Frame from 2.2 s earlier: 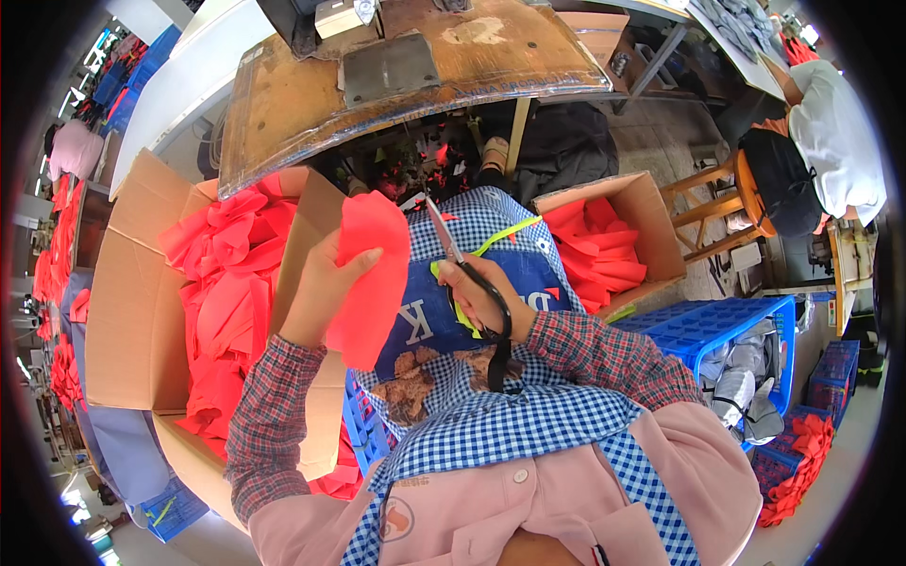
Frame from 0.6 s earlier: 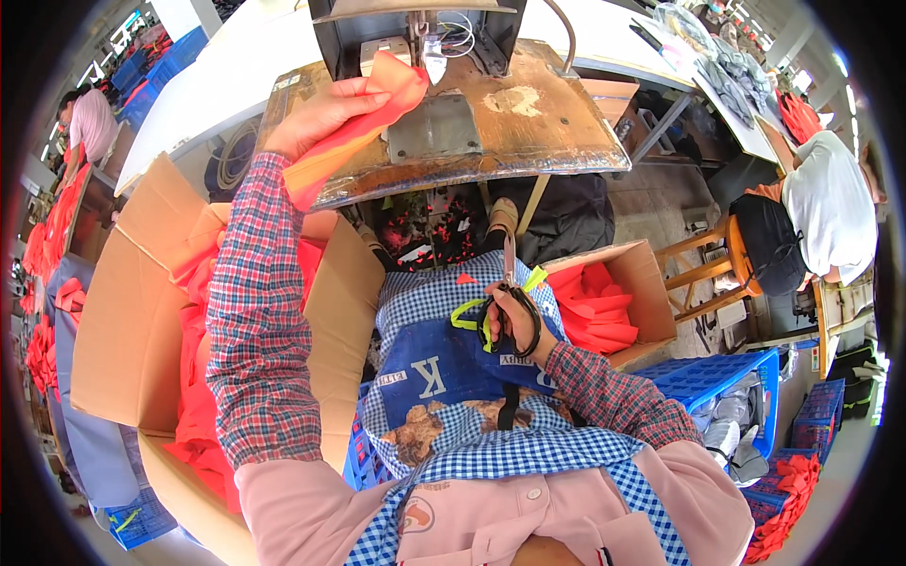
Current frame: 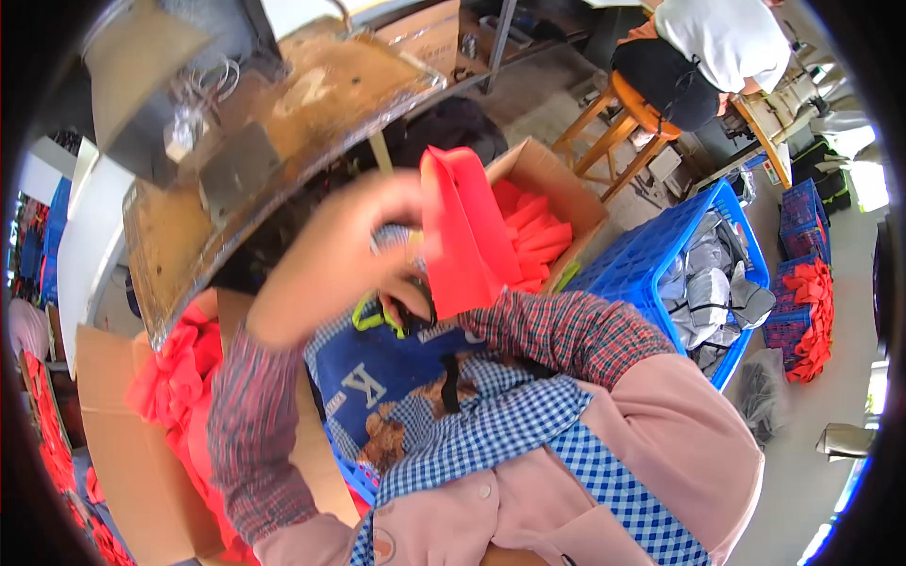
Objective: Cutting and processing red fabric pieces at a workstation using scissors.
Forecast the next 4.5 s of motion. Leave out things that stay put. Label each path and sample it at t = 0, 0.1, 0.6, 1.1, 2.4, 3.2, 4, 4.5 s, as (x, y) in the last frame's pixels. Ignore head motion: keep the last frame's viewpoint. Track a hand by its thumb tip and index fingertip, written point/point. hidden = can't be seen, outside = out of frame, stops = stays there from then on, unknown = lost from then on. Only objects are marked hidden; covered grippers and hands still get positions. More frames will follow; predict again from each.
black-handled scissors: (403, 304) (399, 259) (390, 263) (381, 228) (429, 242) (475, 251) (387, 247) (320, 301)
red fabric piece: (462, 233) (515, 214) hidden hidden hidden hidden hidden hidden
red fabric piece: hidden hidden hidden hidden hidden hidden (139, 446) (259, 340)
left hand: (437, 252)/(438, 204) (444, 417)/(457, 401) (431, 522)/(450, 510) (301, 411)/(302, 403) (201, 392)/(201, 383) (184, 388)/(180, 380) (134, 452)/(128, 447) (244, 346)/(248, 323)
right hand: (394, 261)/(374, 276) (385, 278)/(381, 282) (380, 275)/(379, 288) (380, 251)/(378, 221) (425, 262)/(420, 246) (473, 249)/(464, 251) (376, 268)/(367, 246) (310, 347)/(293, 309)

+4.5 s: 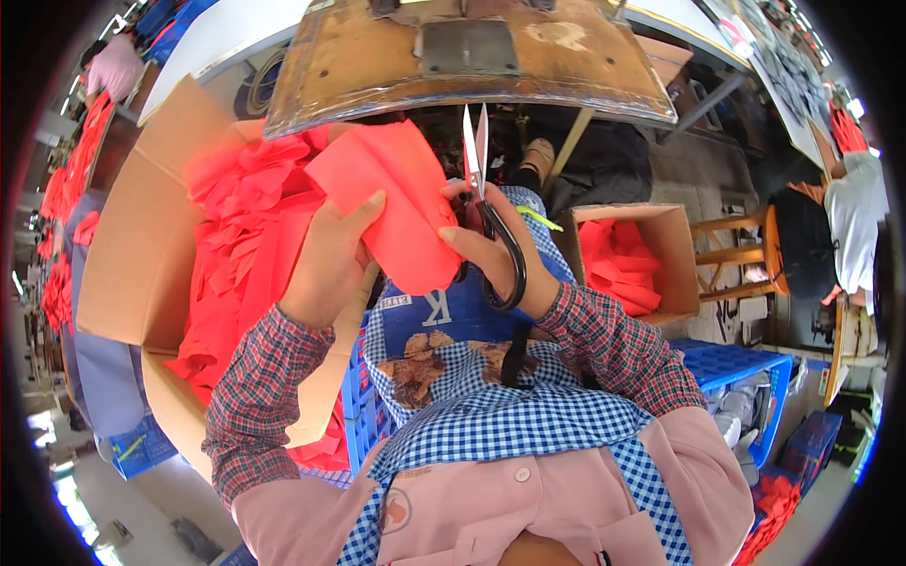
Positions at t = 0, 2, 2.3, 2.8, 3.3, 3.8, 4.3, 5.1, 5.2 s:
black-handled scissors: (481, 205) (482, 236) (484, 235) (503, 226) (533, 227) (538, 223) (539, 223) (546, 227) (546, 226)
red fabric piece: (394, 198) (413, 245) (415, 250) (384, 202) (388, 42) (418, 26) (414, 34) hidden hidden
left hand: (375, 194)/(387, 178) (418, 219)/(417, 203) (425, 231)/(426, 219) (392, 170)/(399, 161) (407, 12)/(407, 13) (438, 0)/(440, 3) (439, 11)/(443, 10) (375, 146)/(387, 130) (315, 155)/(323, 139)
right hand: (444, 238)/(447, 195) (457, 243)/(462, 235) (464, 242)/(466, 237) (486, 226)/(481, 244) (533, 217)/(516, 232) (534, 217)/(517, 231) (532, 221)/(518, 232) (538, 218)/(527, 225) (540, 217)/(529, 224)

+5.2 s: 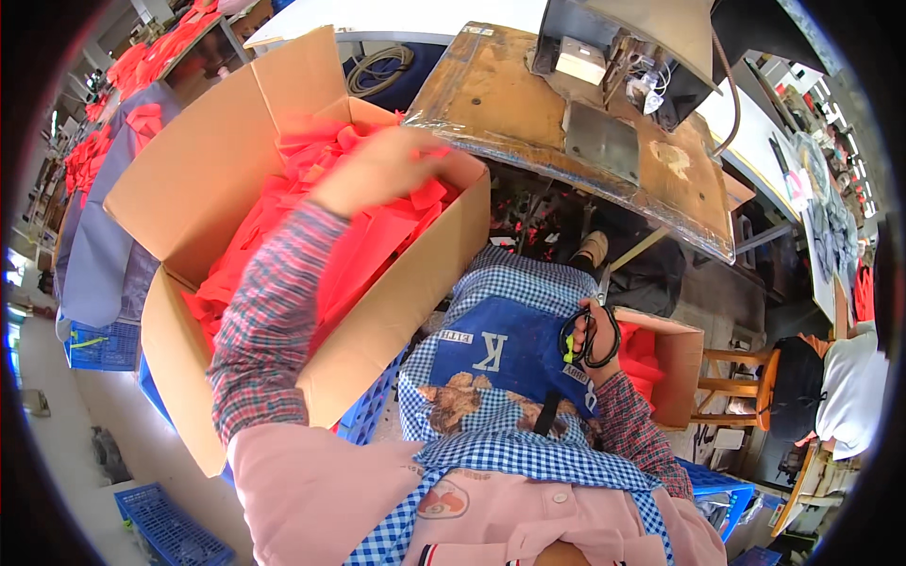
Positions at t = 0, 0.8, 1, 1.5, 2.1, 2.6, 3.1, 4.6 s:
black-handled scissors: (596, 311) (592, 305) (588, 299) (617, 269) (567, 290) (570, 289) (570, 293) (585, 306)
red fabric piece: hidden (297, 143) (385, 187) (564, 296) (524, 268) (525, 275) (522, 282) (567, 115)
left hand: (442, 173)/(451, 161) (278, 121)/(274, 115) (367, 121)/(372, 116) (578, 277)/(575, 257) (538, 249)/(539, 236) (539, 259)/(538, 246) (538, 269)/(536, 260) (596, 91)/(595, 85)
right hand: (594, 303)/(581, 305) (584, 301)/(573, 303) (570, 304)/(568, 294) (582, 268)/(591, 245) (551, 288)/(547, 281) (554, 288)/(546, 284) (558, 293)/(546, 293) (591, 298)/(566, 306)

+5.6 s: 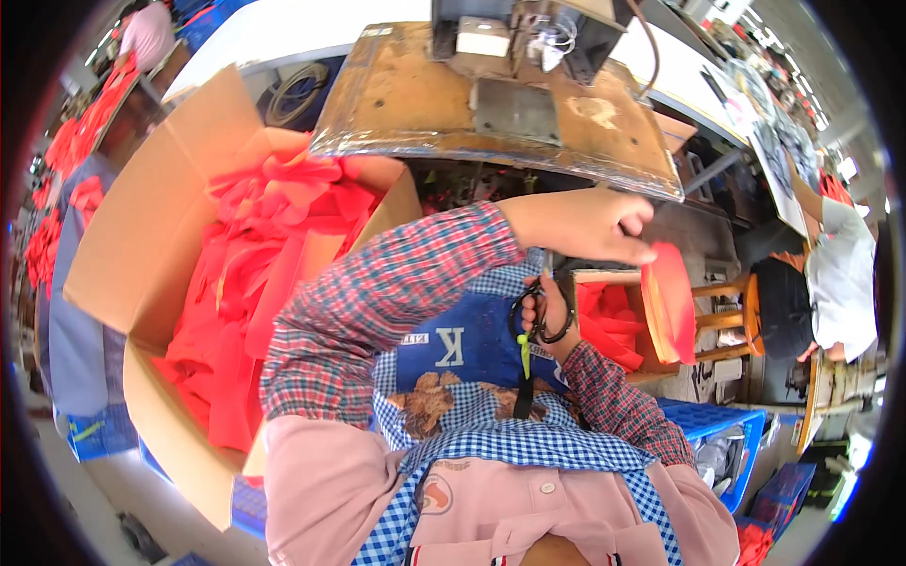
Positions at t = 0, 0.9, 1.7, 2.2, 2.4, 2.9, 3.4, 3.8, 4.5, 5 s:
black-handled scissors: (545, 286) (538, 284) (500, 287) (539, 263) (545, 256) (554, 245) (519, 277) (517, 278) (518, 288) (537, 283)
red fabric piece: hidden (257, 180) (521, 277) (489, 262) (474, 271) (478, 299) (467, 282) (466, 284) (456, 293) (434, 165)
left hand: (641, 262)/(638, 221) (239, 180)/(237, 180) (460, 259)/(470, 252) (472, 224)/(484, 221) (472, 247)/(479, 226) (492, 268)/(496, 256) (477, 249)/(480, 239) (478, 251)/(480, 243) (476, 269)/(479, 259) (457, 135)/(465, 127)
right hand: (546, 272)/(527, 283) (539, 273)/(523, 281) (537, 281)/(501, 274) (507, 281)/(506, 249) (510, 268)/(518, 238) (530, 249)/(527, 234) (504, 285)/(499, 274) (501, 286)/(497, 277) (502, 291)/(502, 298) (531, 275)/(516, 294)

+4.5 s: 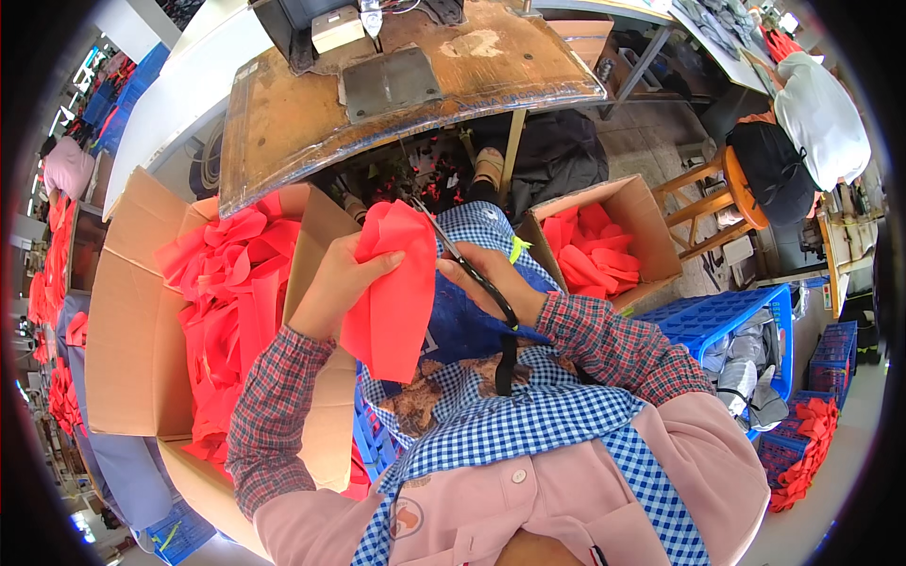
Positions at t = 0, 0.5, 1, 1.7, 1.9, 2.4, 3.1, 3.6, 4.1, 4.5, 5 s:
black-handled scissors: (457, 258) (484, 242) (480, 241) (482, 241) (481, 242) (512, 175) (533, 211) (495, 298) (524, 260) (520, 258) (497, 251)
red fabric piece: (392, 289) (318, 179) (313, 97) (314, 102) (314, 120) (396, 238) (427, 236) (563, 218) hidden hidden hidden
left hand: (401, 259)/(404, 246) (323, 141)/(334, 127) (328, 56)/(334, 48) (332, 62)/(338, 54) (332, 84)/(339, 72) (423, 201)/(426, 197) (457, 209)/(456, 204) (562, 149)/(539, 126) (223, 236)/(217, 228) (216, 275)/(205, 280) (145, 268)/(143, 265)
right hand: (439, 268)/(448, 272) (473, 237)/(468, 260) (476, 236)/(468, 257) (474, 238)/(465, 256) (472, 239)/(465, 256) (464, 195)/(472, 156) (520, 206)/(506, 196) (499, 263)/(487, 262) (520, 253)/(511, 248) (521, 251)/(511, 249) (479, 251)/(474, 251)

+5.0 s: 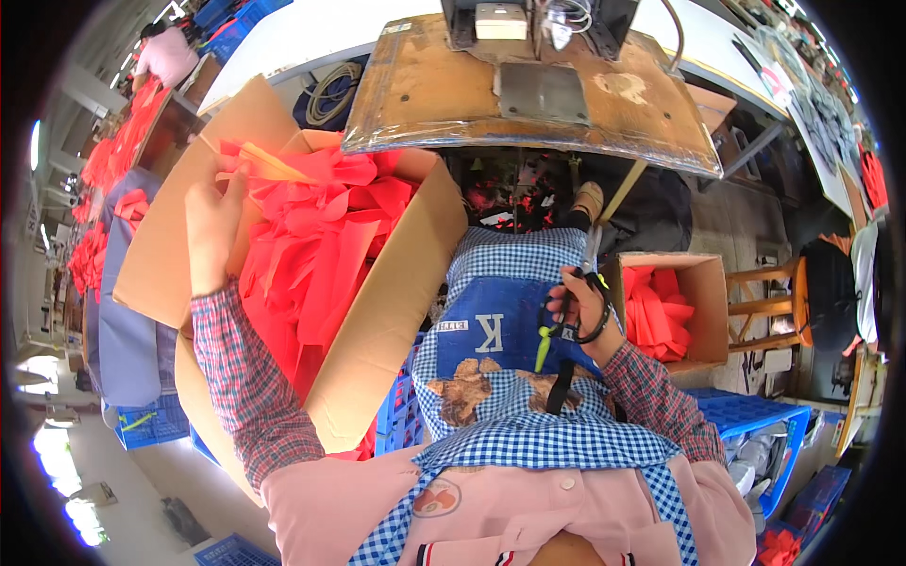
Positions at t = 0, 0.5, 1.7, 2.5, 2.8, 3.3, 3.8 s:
black-handled scissors: (585, 280) (602, 255) (524, 263) (534, 268) (537, 272) (575, 264) (576, 262)
red fabric piece: (266, 163) (521, 249) (473, 268) (478, 279) (480, 282) (446, 167) (485, 74)
left hand: (244, 170)/(241, 167) (437, 293)/(456, 288) (489, 246)/(489, 234) (499, 262)/(497, 246) (501, 267)/(500, 252) (463, 131)/(471, 135) (506, 45)/(505, 52)
right hand: (570, 275)/(563, 273) (577, 237)/(566, 228) (506, 267)/(507, 261) (516, 272)/(516, 267) (521, 276)/(523, 286) (571, 253)/(554, 272) (573, 254)/(556, 271)

